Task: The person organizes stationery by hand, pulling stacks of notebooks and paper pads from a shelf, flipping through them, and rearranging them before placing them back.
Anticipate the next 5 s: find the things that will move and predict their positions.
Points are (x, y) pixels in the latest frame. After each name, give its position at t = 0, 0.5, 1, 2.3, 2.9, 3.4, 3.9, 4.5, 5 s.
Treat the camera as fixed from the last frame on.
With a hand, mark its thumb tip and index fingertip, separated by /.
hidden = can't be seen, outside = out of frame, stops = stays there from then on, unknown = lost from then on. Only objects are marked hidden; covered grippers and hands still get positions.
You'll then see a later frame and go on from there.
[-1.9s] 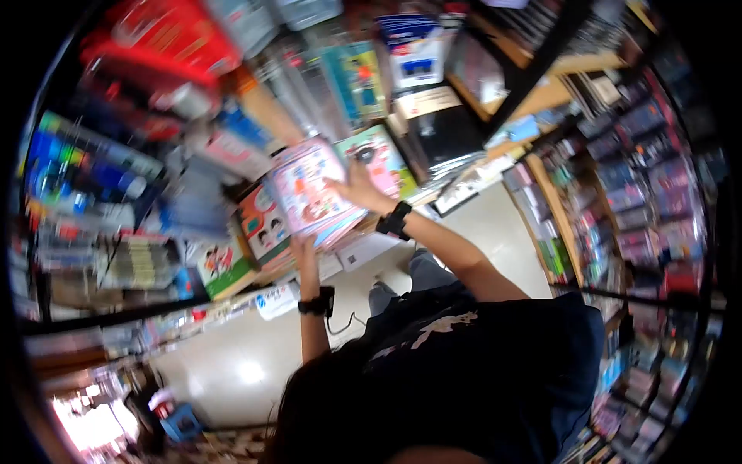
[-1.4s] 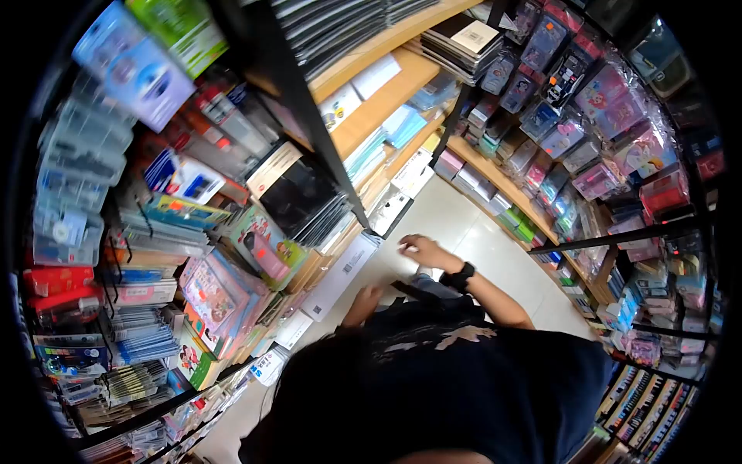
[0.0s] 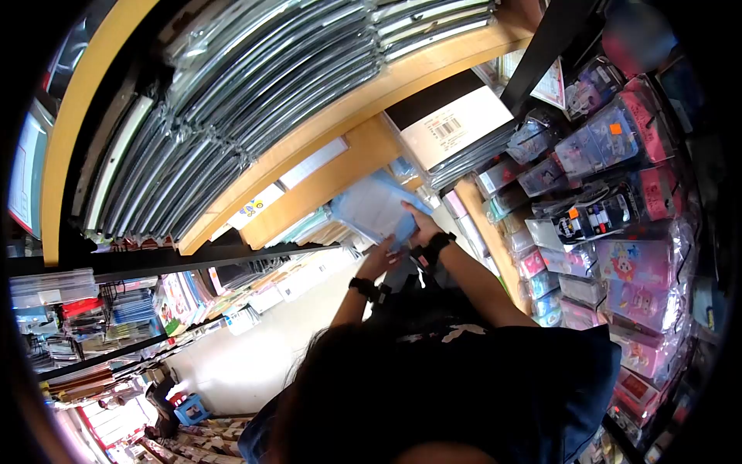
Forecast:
stack of blue wrapped paper pads: (378, 209) (468, 243) (555, 206) (486, 94) (454, 241) (464, 239) (471, 255) (457, 252) (377, 210)
left hand: (393, 235)/(395, 234) (412, 256)/(408, 236) (420, 204)/(396, 168) (418, 129)/(395, 117) (380, 267)/(361, 253) (391, 279)/(361, 251) (399, 267)/(366, 235) (407, 225)/(406, 223) (379, 247)/(374, 232)
right hand: (404, 202)/(403, 205) (463, 249)/(470, 226) (540, 157)/(577, 98) (498, 78)/(529, 40) (463, 145)/(451, 139) (448, 140)/(443, 130) (505, 211)/(473, 210) (470, 228)/(460, 221) (400, 208)/(401, 200)

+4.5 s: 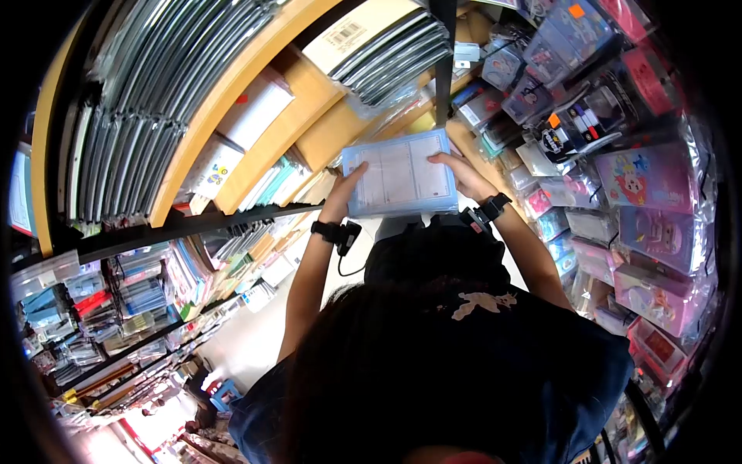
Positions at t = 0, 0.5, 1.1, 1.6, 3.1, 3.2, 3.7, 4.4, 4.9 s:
pink cartoon paper packs with orange sticker: (185, 267) (185, 267) (185, 267) (185, 267) (194, 271) (195, 283) (208, 283) (369, 249) (426, 244)
pink-bordered record sheet pack: hidden hidden hidden hidden (190, 291) (188, 301) (189, 296) (320, 261) (354, 228)
stack of blue wrapped paper pads: (399, 174) (337, 151) (320, 147) (321, 137) stops
left hand: (365, 162)/(370, 163) (358, 196)/(352, 181) (318, 208)/(329, 206) (284, 271)/(292, 263) (194, 294)/(195, 289) (195, 302)/(198, 292) (215, 315)/(210, 305) (310, 294)/(302, 275) (337, 255)/(336, 242)
right hand: (434, 154)/(425, 150) (366, 149)/(369, 143) (319, 135)/(324, 143) (323, 221)/(335, 225) (190, 269)/(194, 266) (191, 277)/(194, 275) (211, 294)/(212, 281) (386, 266)/(379, 250) (445, 261)/(442, 246)

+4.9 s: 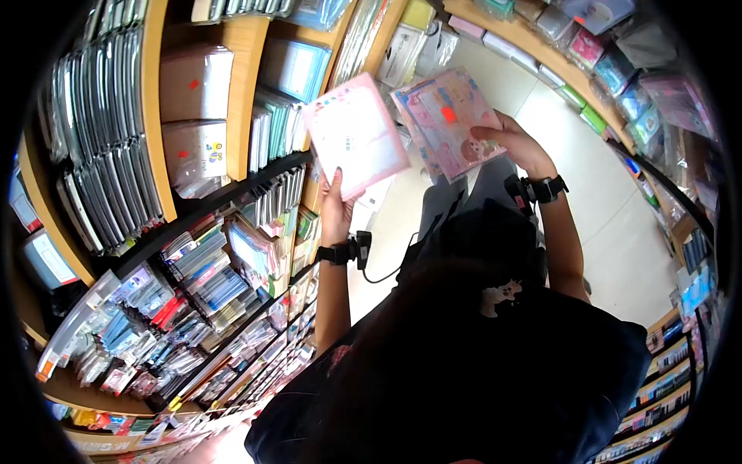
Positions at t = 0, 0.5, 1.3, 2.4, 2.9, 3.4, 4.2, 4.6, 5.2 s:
pink cartoon paper packs with orange sticker: (450, 122) (439, 135) (426, 99) (428, 102) (436, 102) (436, 108) (421, 88) stops
pink-bordered record sheet pack: (355, 135) (325, 138) (406, 154) (420, 158) (426, 160) (426, 167) (403, 149) (404, 152) (400, 144)
left hand: (344, 171)/(344, 158) (311, 169)/(312, 159) (376, 151)/(376, 135) (275, 147)/(263, 139) (259, 137)/(256, 143) (255, 133)/(254, 153) (277, 143)/(262, 135) (275, 137)/(259, 129) (277, 139)/(266, 137)
right hand: (478, 133)/(469, 117) (467, 139)/(460, 127) (445, 108)/(436, 106) (445, 106)/(440, 106) (452, 106)/(445, 105) (453, 111)/(447, 110) (435, 95)/(429, 92) stops

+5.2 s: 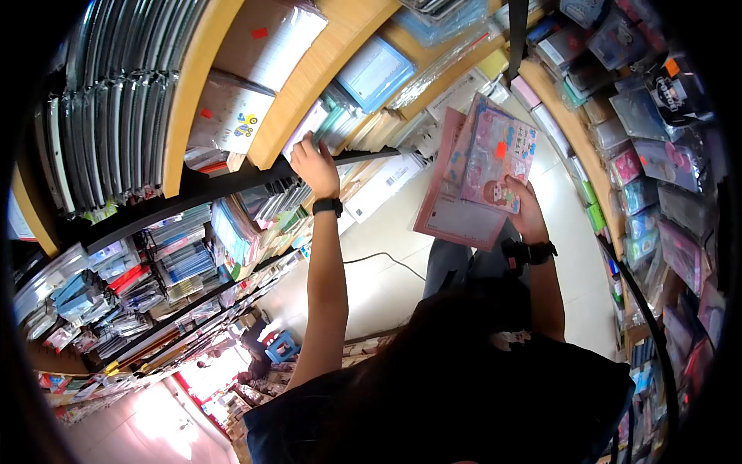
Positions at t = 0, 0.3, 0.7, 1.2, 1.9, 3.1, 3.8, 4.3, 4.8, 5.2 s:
pink cartoon paper packs with orange sticker: (496, 155) (501, 149) (508, 160) (514, 187) (508, 188) (483, 201) (489, 196) (486, 194) (487, 197) (481, 202)
pink-bordered record sheet pack: (454, 203) (459, 200) (459, 187) (467, 198) (463, 204) (428, 205) (433, 197) (431, 197) (433, 198) (426, 206)
small lilac-and-white notepads: (304, 128) (313, 118) (311, 131) (314, 129) (313, 127) (325, 114) (323, 104) (319, 111) stops
left hand: (322, 137)/(311, 130) (312, 136)/(307, 127) (323, 153)/(317, 137) (323, 152)/(306, 128) (319, 149)/(309, 140) (336, 126)/(308, 115) (319, 85)/(309, 83) (315, 111)/(307, 118) (330, 101)/(313, 107) (322, 112)/(309, 121)
right hand: (510, 177)/(504, 170) (514, 170)/(507, 160) (519, 179)/(510, 161) (511, 186)/(503, 180) (521, 196)/(504, 170) (499, 208)/(490, 190) (504, 208)/(493, 189) (500, 209)/(489, 184) (501, 209)/(491, 189) (496, 214)/(485, 193)

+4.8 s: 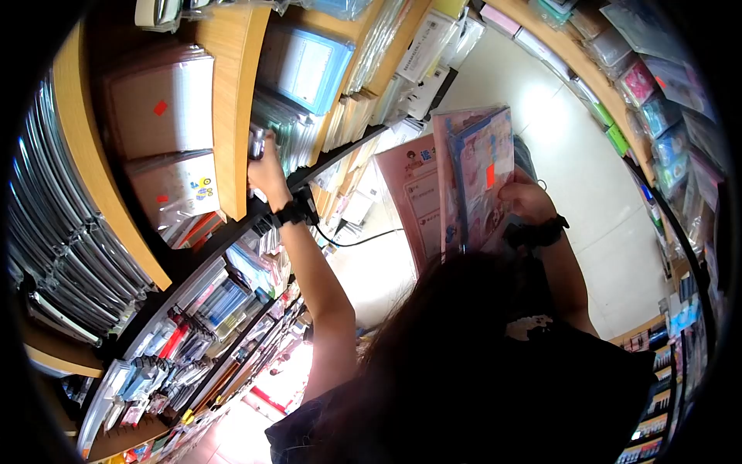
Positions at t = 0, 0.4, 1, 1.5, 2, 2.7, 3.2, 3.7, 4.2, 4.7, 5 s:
pink cartoon paper packs with orange sticker: (479, 177) (473, 186) (462, 175) (441, 153) (371, 185) (301, 285) (291, 304) (237, 255) (217, 248) hidden hidden
pink-bordered record sheet pack: (415, 197) (410, 209) (394, 206) (390, 213) (373, 227) (353, 305) (340, 335) (295, 296) (245, 282) (241, 233) (241, 233)
small lilac-and-white notepads: (257, 143) (258, 150) (260, 142) (243, 187) hidden hidden hidden hidden hidden hidden hidden
left hand: (270, 127)/(260, 136) (265, 144)/(258, 157) (269, 134)/(248, 153) (397, 221)/(388, 194) (359, 240)/(346, 220) (353, 313)/(347, 309) (342, 339)/(341, 336) (299, 306)/(298, 299) (246, 295)/(242, 283) (258, 263)/(250, 261) (285, 284)/(285, 281)
right hand: (499, 189)/(483, 164) (495, 197)/(477, 170) (489, 186)/(470, 163) (475, 168)/(454, 152) (404, 186)/(395, 177) (301, 284)/(303, 282) (284, 302)/(286, 300) (237, 258)/(239, 251) (238, 263)/(223, 236) (259, 307)/(249, 301) (267, 302)/(256, 297)

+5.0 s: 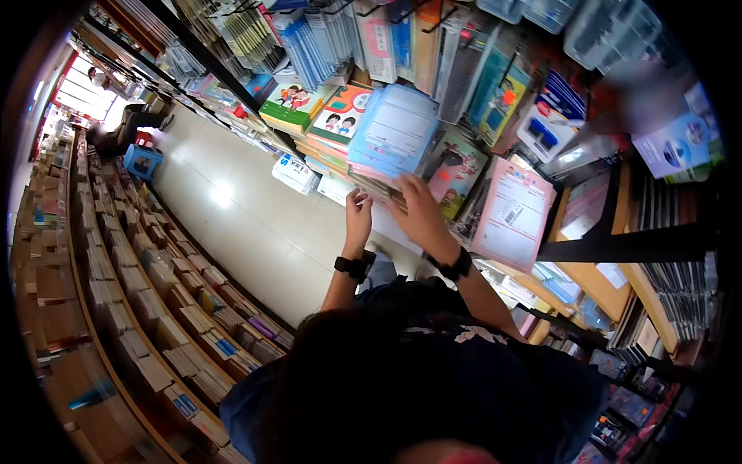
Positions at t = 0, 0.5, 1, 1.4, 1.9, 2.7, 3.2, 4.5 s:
left hand: (370, 195)/(359, 184) (364, 172)/(360, 161) (356, 158)/(358, 136) (358, 157)/(353, 148) (359, 159)/(358, 152) (354, 155)/(352, 140) (380, 154)/(385, 143) (373, 130)/(366, 107)
right hand: (391, 202)/(397, 178) (382, 169)/(381, 148) (382, 144)/(383, 129) (388, 137)/(391, 121) (384, 150)/(386, 132) (390, 149)/(397, 132) (387, 156)/(396, 140) (422, 133)/(445, 126)

